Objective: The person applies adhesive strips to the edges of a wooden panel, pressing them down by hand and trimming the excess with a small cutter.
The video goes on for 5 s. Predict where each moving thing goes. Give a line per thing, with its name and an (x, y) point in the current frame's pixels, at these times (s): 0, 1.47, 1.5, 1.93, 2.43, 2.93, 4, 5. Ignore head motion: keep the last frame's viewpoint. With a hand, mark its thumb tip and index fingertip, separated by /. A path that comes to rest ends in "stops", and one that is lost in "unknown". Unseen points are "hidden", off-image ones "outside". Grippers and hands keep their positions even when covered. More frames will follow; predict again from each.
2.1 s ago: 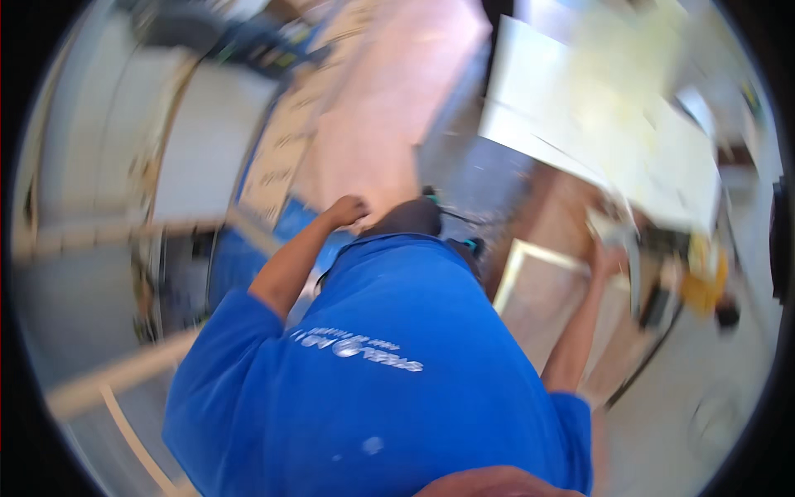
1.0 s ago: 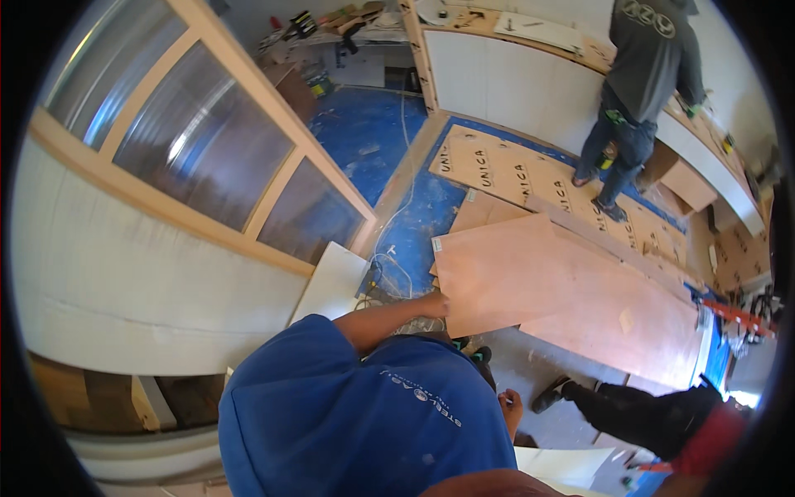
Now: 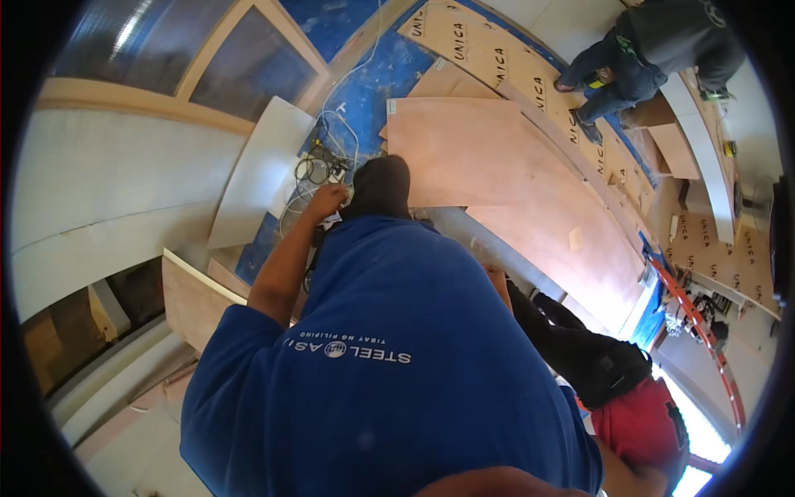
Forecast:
metal utility knife: outside outside outside outside outside outside outside (443, 77)
left hand: (339, 195)/(341, 195) (350, 2)/(346, 5) outside outside outside outside outside (442, 77)/(440, 74)
right hand: (475, 263)/(475, 264) (402, 90)/(402, 100) (407, 82)/(408, 92) (467, 11)/(467, 17) (310, 36)/(305, 40) outside outside (268, 84)/(268, 85)

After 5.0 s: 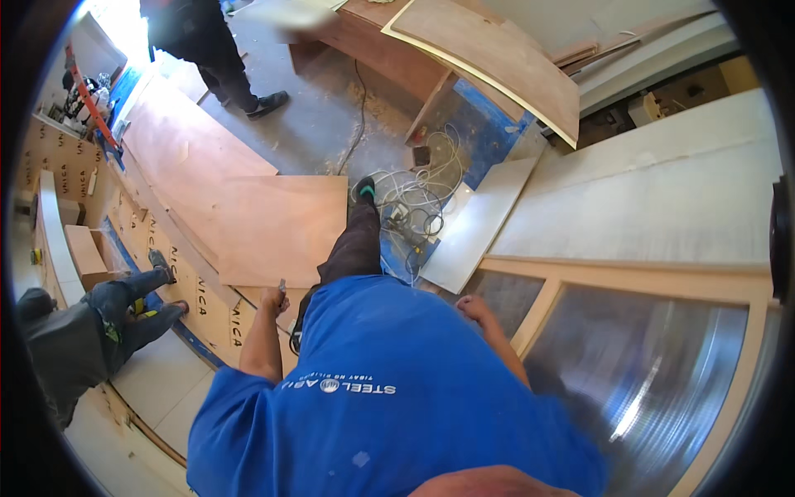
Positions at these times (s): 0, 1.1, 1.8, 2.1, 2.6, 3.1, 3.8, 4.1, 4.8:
metal utility knife: (282, 290) (378, 40) (353, 58) (360, 57) (412, 0) (419, 5) hidden hidden outside
steel try square: hidden outside (394, 7) (396, 5) outside outside (421, 3) (417, 6) outside
left hand: (283, 289)/(285, 293) (387, 47)/(386, 52) (356, 74)/(357, 78) (358, 72)/(360, 75) (408, 11)/(407, 6) (418, 10)/(412, 12) (408, 6)/(407, 5) (404, 3)/(401, 4) outside
right hand: (456, 303)/(457, 304) (422, 60)/(429, 44) (393, 11)/(395, 9) (397, 10)/(397, 4) (434, 18)/(440, 12) (433, 17)/(439, 11) (428, 19)/(435, 14) (431, 20)/(437, 14) outside/(447, 0)

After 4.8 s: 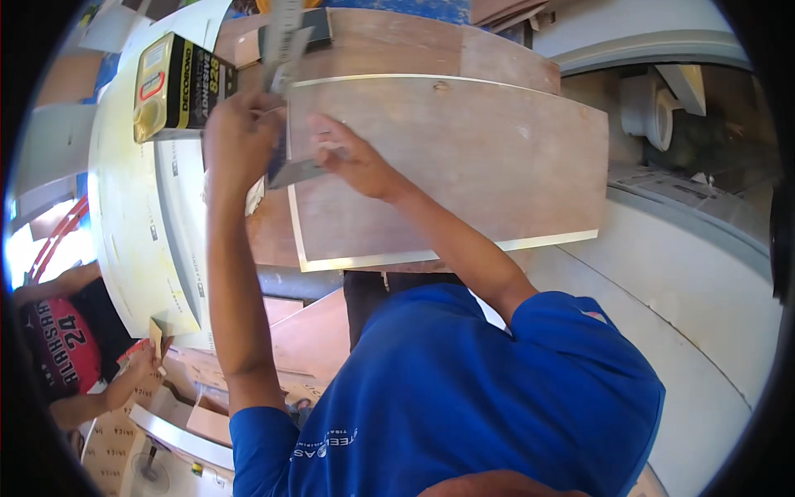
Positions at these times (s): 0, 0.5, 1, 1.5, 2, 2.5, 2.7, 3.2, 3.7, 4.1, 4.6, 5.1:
metal utility knife: (283, 75) (316, 162) (279, 131) (282, 116) hidden hidden hidden hidden hidden (284, 124) (285, 122) (283, 130)
steel try square: (281, 112) (452, 134) (442, 131) stops
left hand: (279, 115)/(270, 119) (325, 188)/(318, 181) (295, 147)/(278, 125) (300, 123)/(281, 106) (300, 122)/(284, 105) (299, 122)/(284, 105) (302, 119)/(285, 103) (299, 122)/(286, 102) (300, 125)/(284, 105) (300, 132)/(284, 110) stops
right hand: (319, 150)/(317, 121) (485, 160)/(484, 153) (309, 132)/(306, 106) (306, 135)/(307, 108) (304, 139)/(306, 108) (302, 144)/(306, 106) (301, 144)/(305, 106) (300, 142)/(305, 107) (301, 142)/(307, 107) (303, 142)/(307, 109) (305, 139)/(309, 107) (310, 136)/(309, 108)

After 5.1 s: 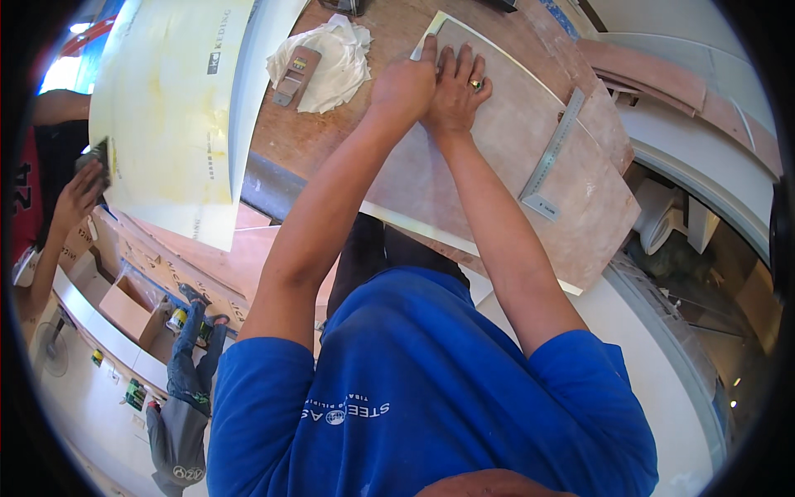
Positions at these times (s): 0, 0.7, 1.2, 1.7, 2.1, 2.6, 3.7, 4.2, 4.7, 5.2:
left hand: (431, 72)/(425, 37) (432, 78)/(420, 48) (410, 96)/(414, 59) (402, 90)/(406, 49) (436, 68)/(426, 32) (434, 69)/(425, 37) (428, 79)/(421, 51) (415, 93)/(417, 58) (401, 110)/(410, 73) (393, 127)/(402, 87)

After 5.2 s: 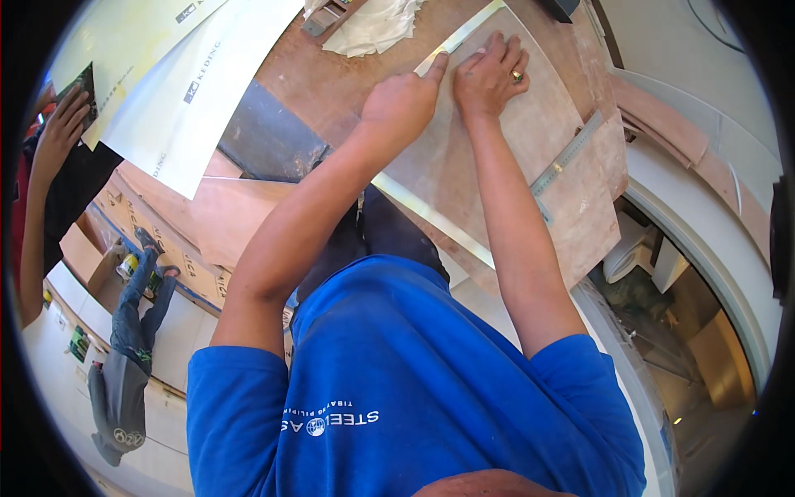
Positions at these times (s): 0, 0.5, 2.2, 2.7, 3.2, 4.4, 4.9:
left hand: (419, 93)/(439, 56) (410, 103)/(433, 64) (375, 143)/(403, 100) (368, 153)/(396, 109) (363, 164)/(388, 118) (340, 195)/(360, 151) (337, 201)/(351, 163)

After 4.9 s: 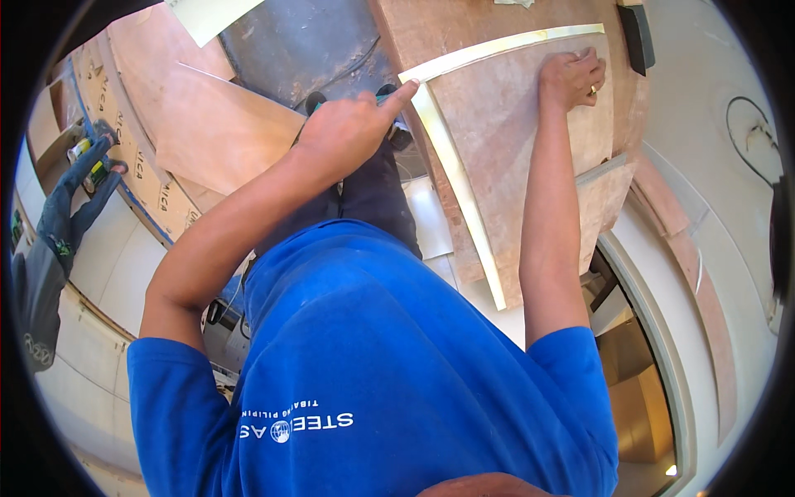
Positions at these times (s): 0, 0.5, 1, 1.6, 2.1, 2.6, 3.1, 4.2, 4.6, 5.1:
metal utility knife: hidden hidden (411, 87) (401, 92) (258, 168) (366, 65) (394, 59) (581, 33) (584, 34) hidden
left hand: (372, 120)/(407, 87) (383, 120)/(417, 83) (390, 103)/(385, 97) (381, 104)/(378, 99) (256, 185)/(251, 182) (385, 86)/(374, 81) (402, 77)/(396, 72) (567, 38)/(580, 29) (570, 58)/(578, 30) (569, 59)/(585, 29)
right hand: (573, 54)/(592, 49) (470, 89)/(504, 74) (466, 82)/(502, 68) (468, 80)/(503, 66) (467, 85)/(502, 71) (471, 86)/(507, 72) (469, 88)/(504, 74) (567, 62)/(585, 57) stops

